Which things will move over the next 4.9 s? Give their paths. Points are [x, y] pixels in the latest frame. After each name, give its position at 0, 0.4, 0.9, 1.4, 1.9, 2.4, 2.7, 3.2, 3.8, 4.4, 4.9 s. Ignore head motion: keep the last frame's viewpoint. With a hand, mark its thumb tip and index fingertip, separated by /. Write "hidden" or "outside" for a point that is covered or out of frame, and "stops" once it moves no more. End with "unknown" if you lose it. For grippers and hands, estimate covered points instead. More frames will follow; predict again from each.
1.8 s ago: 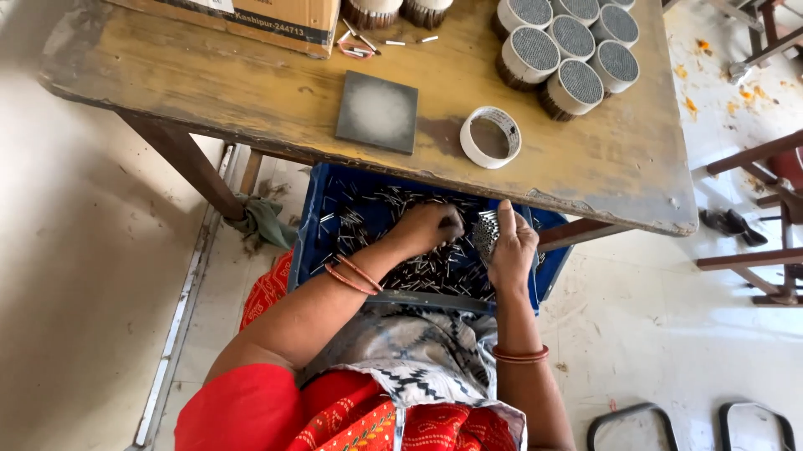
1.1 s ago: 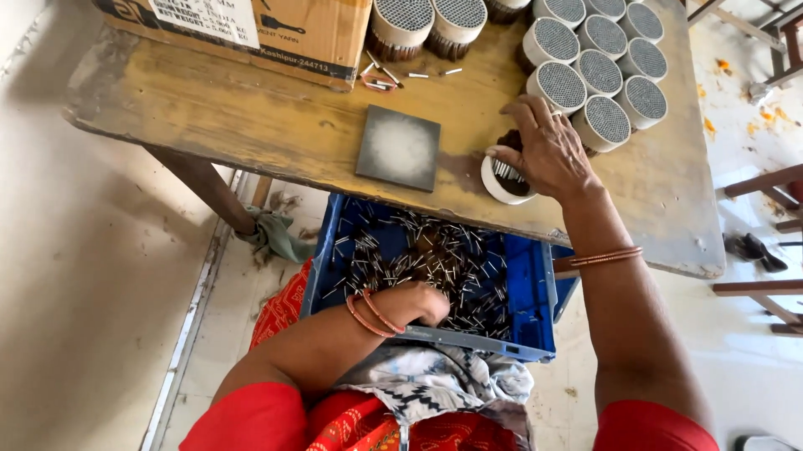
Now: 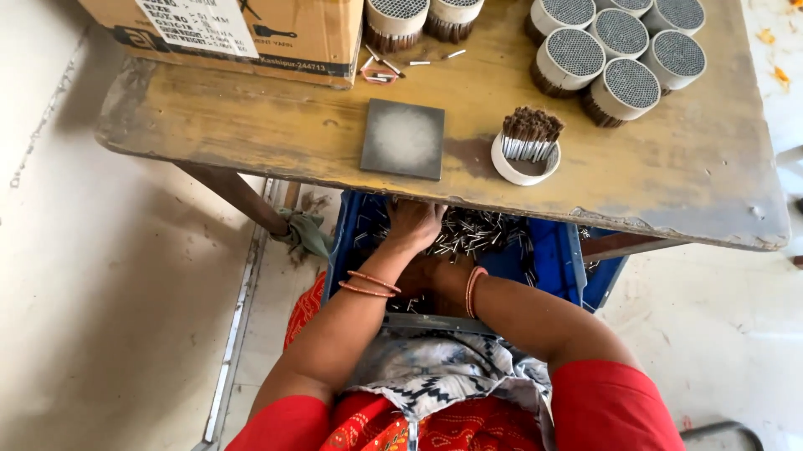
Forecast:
bundle of brown brush tips with metal ferrules: hidden hidden hidden hidden hidden [466, 231] [466, 233] [476, 242] [483, 250] [481, 254] [475, 239]
left hand: [445, 204]/[434, 183] [442, 208]/[426, 189] [466, 230]/[444, 197] [432, 288]/[444, 216] [435, 258]/[448, 222] [475, 230]/[478, 238] [481, 243]/[478, 241] [489, 264]/[488, 257] [488, 276]/[482, 260] [483, 274]/[483, 249] [484, 248]/[482, 236]
right hand: [410, 263]/[394, 240] [483, 239]/[475, 218] [471, 259]/[474, 220] [462, 292]/[460, 222] [445, 278]/[468, 227] [467, 251]/[480, 227] [475, 274]/[487, 247] [501, 253]/[502, 244] [490, 263]/[491, 251] [486, 265]/[498, 239] [489, 255]/[492, 243]

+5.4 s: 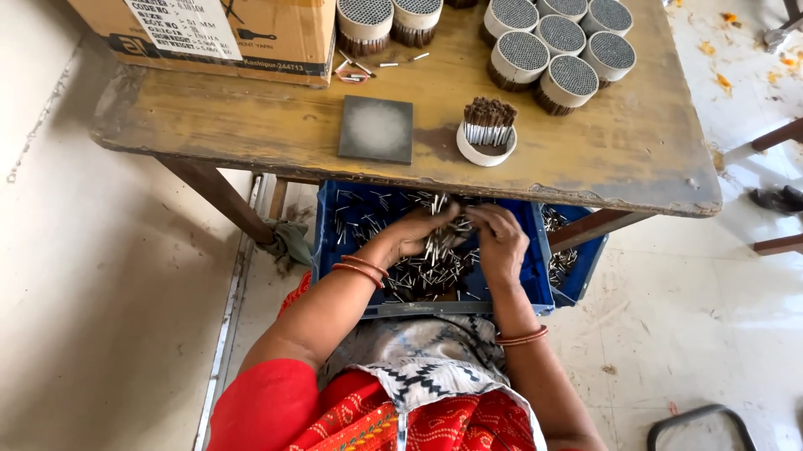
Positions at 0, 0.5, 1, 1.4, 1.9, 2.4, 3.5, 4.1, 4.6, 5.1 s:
left hand: [460, 222]/[462, 224] [455, 242]/[452, 222] [456, 226]/[456, 212] [455, 241]/[451, 229] [453, 212]/[457, 218] [440, 200]/[444, 204] [454, 209]/[459, 213] [455, 212]/[457, 214] [445, 233]/[447, 223] [455, 211]/[457, 208]
right hand: [481, 216]/[477, 205] [450, 229]/[447, 216] [456, 221]/[462, 209] [455, 226]/[453, 216] [469, 218]/[463, 208] [431, 250]/[424, 236] [459, 223]/[460, 213] [461, 219]/[466, 213] [433, 243]/[441, 213] [459, 223]/[460, 214]

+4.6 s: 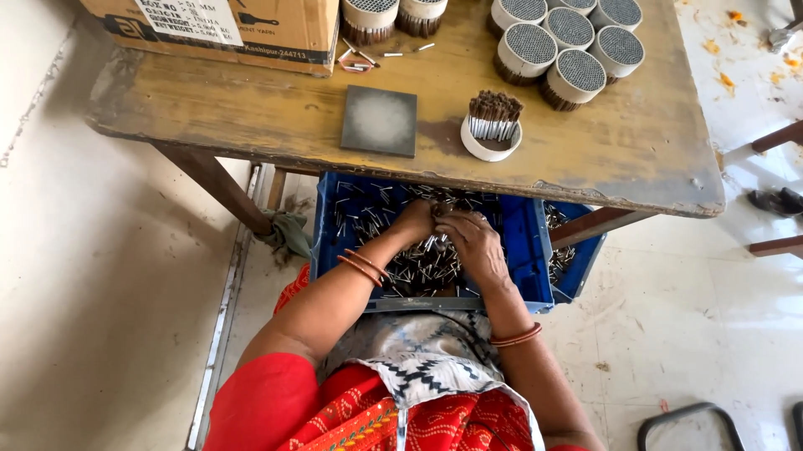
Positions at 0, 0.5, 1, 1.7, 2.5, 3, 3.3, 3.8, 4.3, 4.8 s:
bundle of brown brush tips with metal ferrules: [442, 212] [439, 217] [441, 218] [434, 223] [441, 230] [449, 219] [440, 226] [446, 215] [450, 230] [454, 216]
left hand: [446, 230]/[449, 220] [459, 207]/[460, 205] [455, 221]/[456, 213] [457, 238]/[457, 224] [462, 219]/[465, 215] [458, 238]/[456, 229] [463, 217]/[465, 212] [456, 236]/[456, 227] [465, 233]/[464, 226] [463, 239]/[464, 222]
right hand: [435, 240]/[445, 209] [462, 221]/[464, 211] [464, 220]/[464, 211] [438, 245]/[440, 201] [438, 245]/[449, 219] [468, 233]/[463, 222] [457, 240]/[458, 225] [448, 244]/[459, 214] [470, 241]/[471, 231] [469, 228]/[481, 211]

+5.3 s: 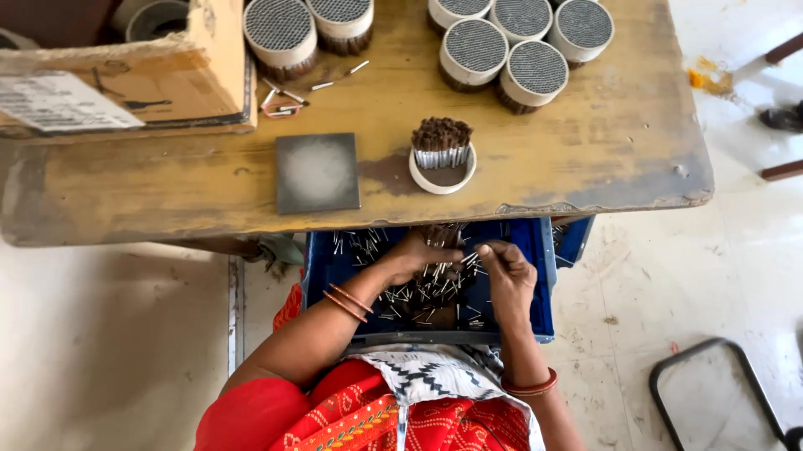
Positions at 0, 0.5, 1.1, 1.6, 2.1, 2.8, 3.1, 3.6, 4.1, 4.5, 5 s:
bundle of brown brush tips with metal ferrules: [442, 241] [455, 247] [407, 257] [428, 260] [422, 249] [411, 258] [414, 245] [409, 250] [409, 245] [412, 243] [408, 252]
left hand: [461, 258]/[459, 245] [465, 267]/[461, 249] [429, 270]/[435, 258] [438, 275]/[441, 247] [432, 273]/[434, 248] [421, 250]/[427, 242] [429, 267]/[434, 244] [425, 248]/[427, 239] [410, 226]/[419, 222] [430, 250]/[432, 232] [422, 241]/[425, 231]
right hand: [483, 249]/[485, 245] [475, 251]/[477, 242] [409, 278]/[418, 218] [429, 272]/[430, 252] [428, 273]/[421, 260] [406, 280]/[414, 242] [413, 275]/[426, 230] [438, 250]/[436, 243] [419, 273]/[400, 262] [437, 242]/[434, 235] [436, 248]/[436, 238]

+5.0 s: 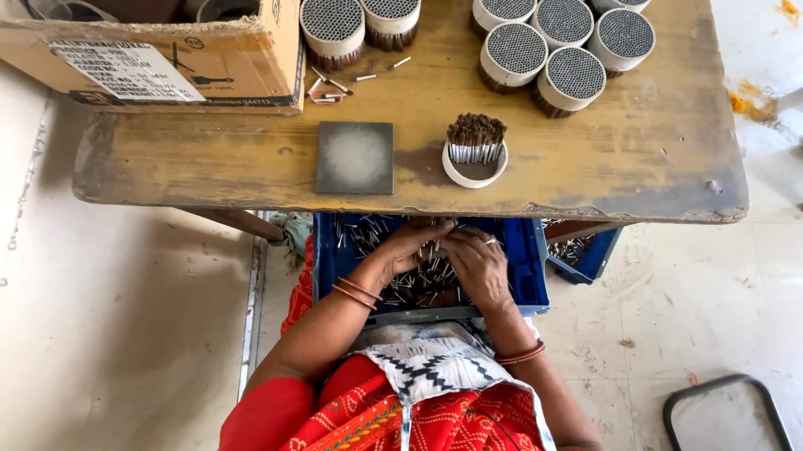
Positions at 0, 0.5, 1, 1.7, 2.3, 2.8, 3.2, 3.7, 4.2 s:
left hand: [448, 232]/[452, 224] [451, 259]/[461, 242] [443, 237]/[451, 230] [445, 223]/[447, 216] [449, 235]/[449, 221] [438, 220]/[447, 217] [445, 235]/[450, 224] [454, 261]/[463, 250] [458, 255]/[453, 209]
right hand: [462, 238]/[464, 228] [428, 271]/[436, 220] [432, 262]/[437, 220] [455, 251]/[442, 234] [456, 245]/[451, 234] [444, 260]/[432, 247] [431, 257]/[436, 231] [429, 269]/[433, 222] [449, 243]/[453, 225]

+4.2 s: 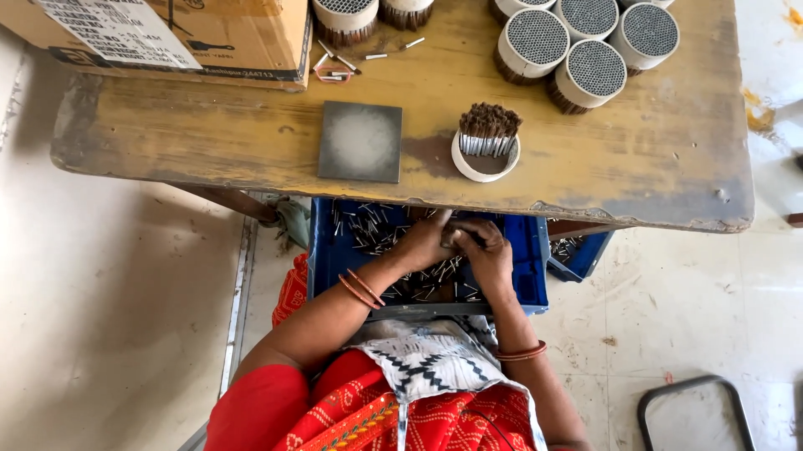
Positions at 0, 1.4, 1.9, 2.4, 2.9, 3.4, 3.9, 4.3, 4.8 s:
bundle of brown brush tips with metal ferrules: [449, 236] [439, 219] [451, 238] [438, 233] [437, 235] [449, 240] [481, 241] [483, 247] [494, 241]
left hand: [459, 250]/[456, 203] [442, 231]/[439, 211] [457, 254]/[467, 200] [446, 226]/[449, 214] [455, 252]/[463, 238] [451, 248]/[447, 204] [468, 242]/[465, 228] [478, 258]/[488, 239] [310, 218]/[289, 186]
right hand: [451, 237]/[456, 218] [438, 261]/[448, 219] [456, 233]/[458, 229] [444, 243]/[453, 226] [436, 257]/[437, 214] [432, 249]/[455, 213] [497, 216]/[485, 212] [493, 223]/[479, 215] [498, 210]/[484, 225]

